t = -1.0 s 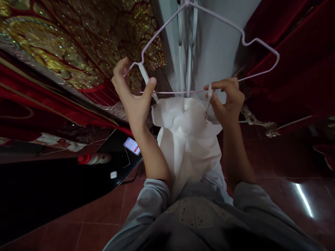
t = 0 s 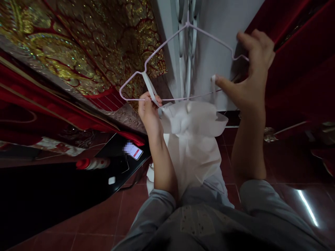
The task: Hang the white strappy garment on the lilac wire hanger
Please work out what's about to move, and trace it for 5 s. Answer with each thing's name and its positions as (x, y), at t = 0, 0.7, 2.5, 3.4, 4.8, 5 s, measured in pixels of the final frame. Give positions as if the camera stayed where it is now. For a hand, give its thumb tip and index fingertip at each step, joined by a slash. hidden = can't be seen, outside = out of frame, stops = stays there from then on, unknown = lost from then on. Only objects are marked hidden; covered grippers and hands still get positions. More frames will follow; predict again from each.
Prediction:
lilac wire hanger: (187, 68) (189, 68) (191, 70) (184, 70) (198, 69) (199, 69)
left hand: (144, 92)/(152, 96) (143, 90)/(152, 98) (139, 86)/(130, 74) (151, 97)/(152, 98) unknown

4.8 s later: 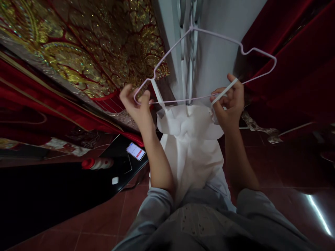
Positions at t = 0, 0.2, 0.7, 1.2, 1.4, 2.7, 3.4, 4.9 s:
lilac wire hanger: (200, 71) (201, 72) (192, 70) (193, 70) (188, 71) (185, 70) (192, 69) (187, 70)
white strappy garment: (189, 148) (193, 146) (193, 141) (191, 146) (189, 145) (192, 142) (189, 147) (191, 141)
right hand: (210, 99)/(226, 77) (209, 103)/(226, 81) (234, 69)/(242, 58) (193, 113)/(194, 99) (193, 111)/(193, 100) (234, 70)/(247, 42) (213, 97)/(216, 83) (233, 79)/(241, 65)

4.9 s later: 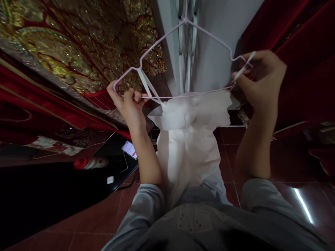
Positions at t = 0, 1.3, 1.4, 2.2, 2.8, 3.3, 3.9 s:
lilac wire hanger: (185, 66) (191, 69) (191, 69) (181, 66) (183, 66) (184, 66) (190, 67)
white strappy garment: (188, 139) (187, 145) (187, 145) (187, 146) (191, 144) (193, 142) (194, 144)
left hand: (131, 87)/(120, 84) (163, 102)/(167, 107) (169, 105)/(171, 106) (160, 96)/(167, 98) (161, 94)/(169, 102) (164, 96)/(170, 102) (166, 95)/(173, 102)
right hand: (232, 77)/(240, 62) (190, 108)/(189, 99) (191, 108)/(190, 99) (187, 113)/(184, 100) (221, 93)/(226, 90) (275, 49)/(274, 40) (225, 89)/(221, 84)

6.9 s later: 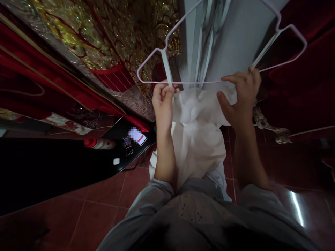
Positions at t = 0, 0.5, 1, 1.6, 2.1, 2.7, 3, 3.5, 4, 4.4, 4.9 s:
lilac wire hanger: (221, 42) (219, 42) (209, 41) (214, 40) (216, 40) (225, 39) (222, 42) (218, 41) (216, 40) (219, 41) (213, 44)
left hand: (172, 85)/(171, 85) (98, 60)/(112, 46) (164, 73)/(172, 77) (166, 72)/(173, 79) (169, 74)/(175, 81) (140, 72)/(130, 65) (166, 59)/(158, 59) (150, 63)/(150, 69) (161, 65)/(153, 72) (167, 74)/(157, 74) (180, 87)/(173, 95)
right hand: (216, 95)/(219, 81) (224, 91)/(220, 81) (260, 79)/(272, 63) (256, 53)/(267, 29) unknown

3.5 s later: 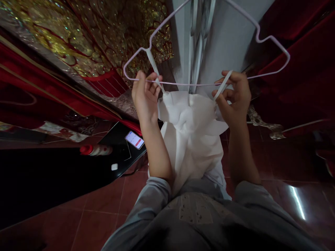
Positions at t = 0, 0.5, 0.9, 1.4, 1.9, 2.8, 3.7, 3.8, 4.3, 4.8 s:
lilac wire hanger: (205, 46) (204, 45) (207, 46) (202, 48) (204, 48) (192, 48) (212, 47) (212, 47) (209, 49) (200, 46)
white strappy garment: (191, 138) (193, 132) (194, 135) (192, 138) (192, 136) (194, 136) (194, 139) (192, 140) (191, 140) (191, 137)
left hand: (142, 69)/(143, 75) (152, 71)/(145, 77) (159, 79)/(150, 79) (173, 90)/(166, 98) (111, 75)/(113, 68) (155, 77)/(160, 86) (154, 92)/(155, 88) (141, 90)/(140, 91) (149, 57)/(144, 58) (145, 76)/(155, 84)
right hand: (211, 94)/(220, 77) (263, 61)/(272, 46) (232, 73)/(237, 56) (198, 96)/(194, 85) (202, 96)/(197, 87) (226, 79)/(220, 76) (229, 83)/(233, 68) (232, 81)/(236, 67) (220, 90)/(228, 72) (206, 99)/(218, 77)

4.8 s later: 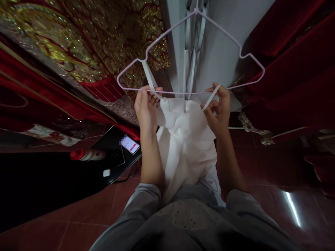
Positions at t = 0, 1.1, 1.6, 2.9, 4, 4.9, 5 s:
lilac wire hanger: (193, 60) (195, 60) (196, 59) (190, 60) (199, 62) (204, 62) (207, 62)
left hand: (142, 84)/(151, 91) (145, 89)/(154, 95) (144, 89)/(154, 97) (150, 86)/(151, 80) (157, 90)/(151, 79) (155, 63)/(148, 47) unknown
right hand: (199, 107)/(210, 87) (255, 74)/(275, 51) (235, 74)/(250, 50) (187, 112)/(187, 95) unknown

